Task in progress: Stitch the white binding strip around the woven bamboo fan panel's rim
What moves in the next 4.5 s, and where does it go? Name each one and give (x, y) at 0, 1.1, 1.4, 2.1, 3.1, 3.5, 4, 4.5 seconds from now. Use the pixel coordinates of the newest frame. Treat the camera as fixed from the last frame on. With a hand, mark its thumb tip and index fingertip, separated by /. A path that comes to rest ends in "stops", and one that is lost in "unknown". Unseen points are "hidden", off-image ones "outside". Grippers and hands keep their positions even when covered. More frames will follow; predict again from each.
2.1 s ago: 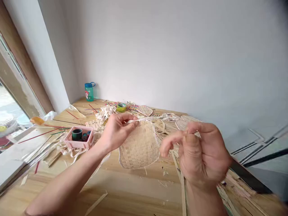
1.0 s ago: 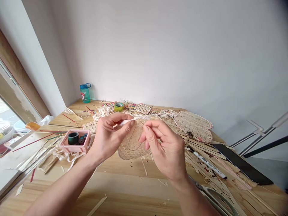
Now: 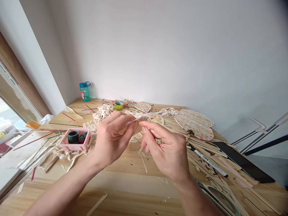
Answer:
woven bamboo fan panel: (136, 130) (139, 129) (139, 146) (138, 151) (140, 155) (141, 156) (138, 153) (135, 155)
white binding strip: (130, 122) (130, 123) (97, 161) (99, 161) (101, 164) (102, 165) (100, 165) (101, 168)
sewing needle with thread: (138, 121) (152, 118) (141, 128) (147, 116) (161, 114) (156, 114) (144, 123) hidden
left hand: (135, 122)/(138, 123) (135, 124)/(139, 127) (139, 134)/(143, 136) (140, 134)/(140, 135) (141, 131)/(141, 133) (142, 130)/(140, 132) (143, 129)/(140, 129) (134, 125)/(134, 121)
right hand: (144, 129)/(137, 125) (152, 119)/(150, 124) (142, 128)/(141, 134) (152, 111)/(157, 113) (169, 109)/(173, 112) (159, 112)/(159, 114) (148, 123)/(144, 126) (138, 133)/(139, 134)

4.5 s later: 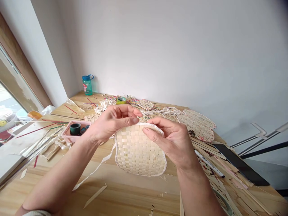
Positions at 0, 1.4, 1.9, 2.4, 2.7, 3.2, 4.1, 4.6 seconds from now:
left hand: (140, 120)/(139, 116) (150, 122)/(143, 127) (150, 121)/(146, 126) (146, 120)/(145, 123) (146, 123)/(143, 125) (148, 123)/(143, 123) (150, 123)/(145, 122) (147, 123)/(143, 124)
right hand: (143, 129)/(143, 129) (143, 128)/(145, 131) (144, 126)/(146, 129) (144, 125)/(145, 127) (143, 125)/(144, 127) (143, 125)/(145, 127) (143, 124)/(145, 127) (165, 112)/(159, 118)

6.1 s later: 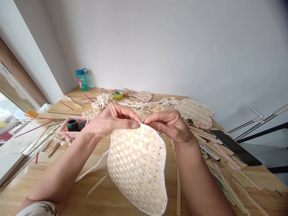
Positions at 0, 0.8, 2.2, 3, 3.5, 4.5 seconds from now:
woven bamboo fan panel: (138, 166) (139, 160) (132, 124) (126, 119) (128, 119) (132, 127)
white binding strip: (99, 162) (99, 161) (98, 152) (93, 150) (93, 151) (126, 109)
sewing needle with thread: (143, 121) (143, 119) (139, 139) hidden hidden (139, 107)
left hand: (141, 126)/(141, 123) (143, 125)/(141, 123) (134, 109)/(135, 114) (125, 102)/(127, 106) (128, 104)/(128, 108) (136, 107)/(136, 111)
right hand: (147, 125)/(144, 124) (145, 121)/(146, 125) (146, 139)/(138, 140) unknown

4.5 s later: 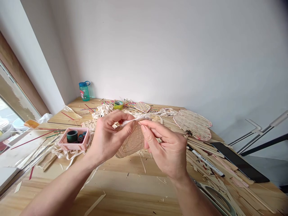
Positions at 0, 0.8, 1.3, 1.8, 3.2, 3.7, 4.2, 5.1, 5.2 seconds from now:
woven bamboo fan panel: (132, 140) (138, 124) (136, 125) (139, 126) (140, 154) (136, 148) stops
white binding strip: (126, 122) (71, 163) (71, 163) (71, 163) (97, 163) (98, 163) (97, 163) stops
sewing needle with thread: (138, 121) (140, 123) (139, 123) (140, 124) (159, 120) (156, 113) hidden hidden hidden
left hand: (136, 121)/(135, 124) (135, 124)/(139, 126) (134, 122)/(138, 124) (138, 126)/(141, 127) (138, 132)/(138, 133) (138, 127)/(136, 130) (138, 123)/(137, 125) (140, 125)/(134, 127) (139, 125)/(134, 126)
right hand: (143, 127)/(137, 125) (143, 128)/(138, 129) (141, 128)/(140, 131) (145, 125)/(144, 129) (161, 114)/(170, 115) (160, 110)/(160, 112) (139, 129)/(140, 134) (136, 129)/(138, 133) (137, 129)/(138, 133)

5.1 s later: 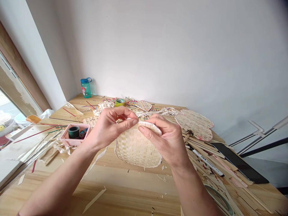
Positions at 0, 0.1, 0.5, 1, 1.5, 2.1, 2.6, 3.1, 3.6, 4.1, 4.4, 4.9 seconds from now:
woven bamboo fan panel: (138, 145) (138, 145) (138, 145) (138, 145) (138, 145) (138, 144) (138, 144) (139, 157) (139, 154) (142, 158) (147, 176) (147, 169)
white binding strip: (100, 156) (100, 156) (100, 156) (101, 156) (101, 156) (101, 156) (101, 156) (103, 161) (103, 160) (104, 162) (104, 170) (104, 169)
sewing needle with thread: hidden hidden hidden hidden hidden hidden (157, 112) (145, 125) (143, 125) (146, 130) (149, 137) (148, 134)
left hand: (144, 122)/(137, 124) (143, 122)/(137, 124) (141, 122)/(140, 124) (140, 124)/(138, 125) (142, 124)/(139, 124) (142, 123)/(139, 124) (140, 124)/(137, 124) (140, 129)/(139, 128) (141, 128)/(138, 129) (143, 133)/(142, 134) (147, 141)/(148, 140) (149, 137)/(147, 138)
right hand: (139, 126)/(141, 130) (139, 127)/(141, 130) (140, 127)/(141, 131) (139, 127)/(141, 132) (140, 127)/(141, 131) (141, 126)/(142, 130) (162, 113)/(160, 112) (144, 126)/(144, 131) (148, 131)/(141, 128) (150, 136)/(144, 134) (155, 140)/(148, 141) (150, 136)/(146, 143)

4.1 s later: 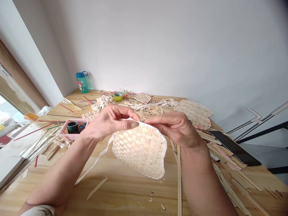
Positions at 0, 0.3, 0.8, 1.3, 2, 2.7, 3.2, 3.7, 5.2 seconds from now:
woven bamboo fan panel: (140, 148) (144, 165) (144, 158) (144, 154) (134, 129) (129, 119) (134, 123) (133, 127) (135, 105)
white binding strip: (101, 154) (102, 162) (102, 161) (102, 160) (130, 115) (122, 105) (120, 108) (125, 111) (71, 150)
sewing needle with thread: (143, 121) (146, 128) (145, 124) (145, 121) (140, 113) hidden hidden (139, 110) (142, 114)
left hand: (140, 124)/(139, 125) (144, 131)/(145, 131) (145, 128)/(144, 129) (145, 126)/(143, 126) (135, 114)/(139, 118) (128, 105)/(129, 107) (132, 105)/(129, 109) (136, 109)/(134, 112) (133, 112)/(140, 113)
right hand: (147, 127)/(141, 125) (152, 130)/(145, 132) (147, 127)/(144, 133) (144, 122)/(145, 127) (145, 116)/(141, 117) unknown

